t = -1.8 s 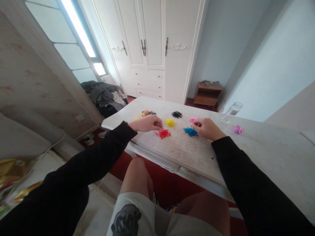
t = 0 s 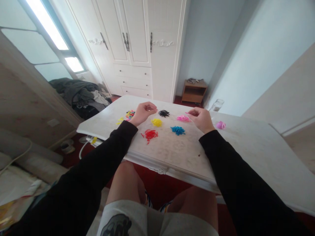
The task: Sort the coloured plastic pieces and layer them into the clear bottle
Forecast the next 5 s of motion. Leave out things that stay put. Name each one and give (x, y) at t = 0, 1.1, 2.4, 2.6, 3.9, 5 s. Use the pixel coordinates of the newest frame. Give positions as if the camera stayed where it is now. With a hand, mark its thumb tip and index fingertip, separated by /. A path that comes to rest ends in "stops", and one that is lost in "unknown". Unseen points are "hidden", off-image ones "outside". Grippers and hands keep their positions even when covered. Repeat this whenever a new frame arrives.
left hand: (159, 111)/(155, 110) (158, 118)/(158, 118) (130, 112)/(133, 113) (134, 113)/(133, 113) (134, 112)/(133, 114) (129, 107)/(129, 106)

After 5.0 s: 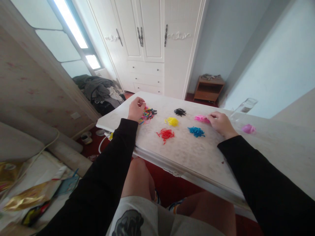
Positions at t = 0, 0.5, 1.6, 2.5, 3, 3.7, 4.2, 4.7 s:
left hand: (144, 104)/(144, 103) (148, 107)/(144, 103) (148, 107)/(144, 106) (145, 104)/(143, 102) (139, 103)/(136, 99) (144, 110)/(143, 110) (145, 111)/(142, 112) (152, 111)/(153, 111)

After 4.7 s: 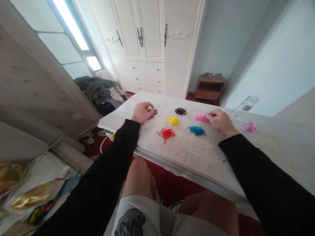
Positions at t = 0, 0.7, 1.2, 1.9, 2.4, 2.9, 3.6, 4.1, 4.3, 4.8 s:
small pink plastic piece: hidden hidden hidden hidden hidden (191, 124) (211, 109) hidden hidden hidden
left hand: (153, 110)/(153, 110) (161, 119)/(164, 120) (155, 112)/(160, 106) (161, 129)/(177, 122) (165, 132)/(178, 123) (179, 116)/(187, 118) (178, 115)/(181, 114) (135, 114)/(134, 111) (133, 115)/(133, 112) (142, 119)/(142, 118)
right hand: (206, 116)/(206, 118) (206, 115)/(206, 118) (206, 115)/(206, 117) (205, 115)/(205, 118) (205, 116)/(204, 118) (193, 124)/(191, 124) (208, 112)/(207, 113) (213, 114)/(209, 115) (210, 115)/(207, 117) (208, 115)/(207, 116)

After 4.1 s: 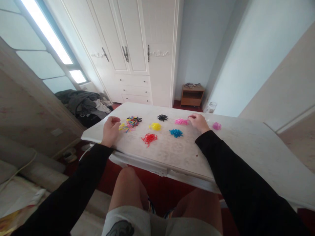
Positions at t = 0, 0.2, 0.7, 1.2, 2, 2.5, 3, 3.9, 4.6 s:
small red plastic piece: hidden hidden hidden hidden hidden hidden hidden (144, 130) (165, 137)
left hand: (120, 123)/(119, 121) (118, 124)/(118, 122) (127, 127)/(128, 127) (131, 128)/(131, 128) (127, 129)/(130, 126) (129, 129)/(131, 128) (129, 127)/(131, 127) (144, 130)/(145, 131) (166, 137)/(166, 137)
right hand: (190, 118)/(187, 119) (187, 119)/(186, 120) (185, 119)/(185, 120) (186, 118)/(186, 119) (185, 119)/(185, 121) (185, 119)/(185, 121) (184, 120)/(184, 121) (175, 124)/(176, 125) (172, 130)/(173, 129)

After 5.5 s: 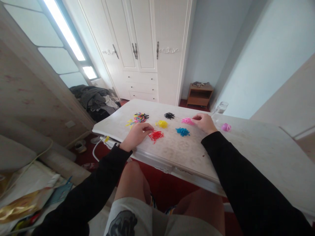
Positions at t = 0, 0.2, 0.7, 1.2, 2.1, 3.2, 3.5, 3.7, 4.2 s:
left hand: (152, 131)/(154, 132) (152, 131)/(153, 131) (165, 133)/(162, 130) (169, 125)/(166, 127) (140, 126)/(139, 124) (140, 124)/(140, 126) (141, 124)/(142, 124) (141, 124)/(141, 126) (136, 122)/(138, 122)
right hand: (191, 120)/(192, 121) (191, 120)/(192, 121) (180, 127)/(180, 127) (181, 130)/(182, 129) (185, 123)/(185, 124) (185, 125)/(184, 126) stops

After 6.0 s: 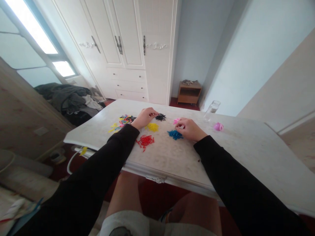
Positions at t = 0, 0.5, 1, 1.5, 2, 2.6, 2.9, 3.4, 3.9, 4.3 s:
small black plastic piece: (157, 114) (157, 114) (164, 119) (164, 119) (162, 116) (163, 119) (164, 118) hidden hidden hidden
left hand: (157, 115)/(159, 115) (158, 115)/(157, 116) (164, 120)/(163, 120) (165, 121)/(164, 121) (162, 117)/(163, 118) (164, 120)/(163, 117) (164, 120)/(163, 118) (156, 126)/(161, 127) stops
right hand: (177, 128)/(177, 131) (177, 129)/(176, 131) (169, 133)/(164, 125) (170, 130)/(164, 123) (184, 119)/(181, 120) (177, 122)/(175, 122) (169, 130)/(165, 126) (170, 130)/(168, 128) stops

